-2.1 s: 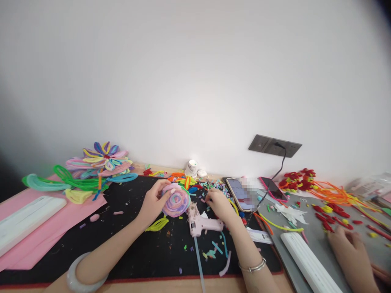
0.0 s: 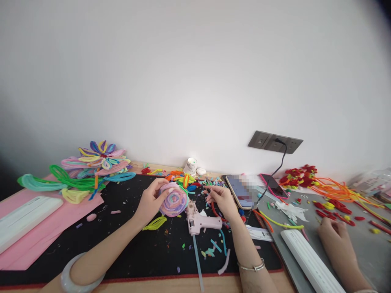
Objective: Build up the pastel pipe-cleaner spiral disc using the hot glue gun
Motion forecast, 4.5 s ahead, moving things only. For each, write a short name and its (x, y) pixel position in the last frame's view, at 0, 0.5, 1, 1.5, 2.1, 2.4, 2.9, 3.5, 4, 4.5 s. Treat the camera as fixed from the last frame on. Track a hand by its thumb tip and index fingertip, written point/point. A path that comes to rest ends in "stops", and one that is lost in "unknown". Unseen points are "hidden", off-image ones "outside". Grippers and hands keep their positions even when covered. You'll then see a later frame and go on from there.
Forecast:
pastel pipe-cleaner spiral disc: (173, 199) (175, 201) (179, 206) stops
small dark bead: (208, 190) (212, 186) (205, 185) (196, 182) (194, 181) (189, 186) (184, 187) (183, 187) (183, 188) (187, 189)
left hand: (170, 189)/(169, 184) (173, 190)/(170, 186) (176, 195)/(173, 190) (176, 196)/(176, 191) (174, 194)/(175, 190) (173, 194)/(174, 189) (173, 195)/(174, 189) (176, 197)/(178, 190) stops
right hand: (208, 189)/(203, 189) (212, 185)/(206, 189) (209, 189)/(205, 186) (197, 186)/(192, 184) (197, 182)/(193, 183) (193, 185)/(187, 187) (189, 186)/(185, 189) stops

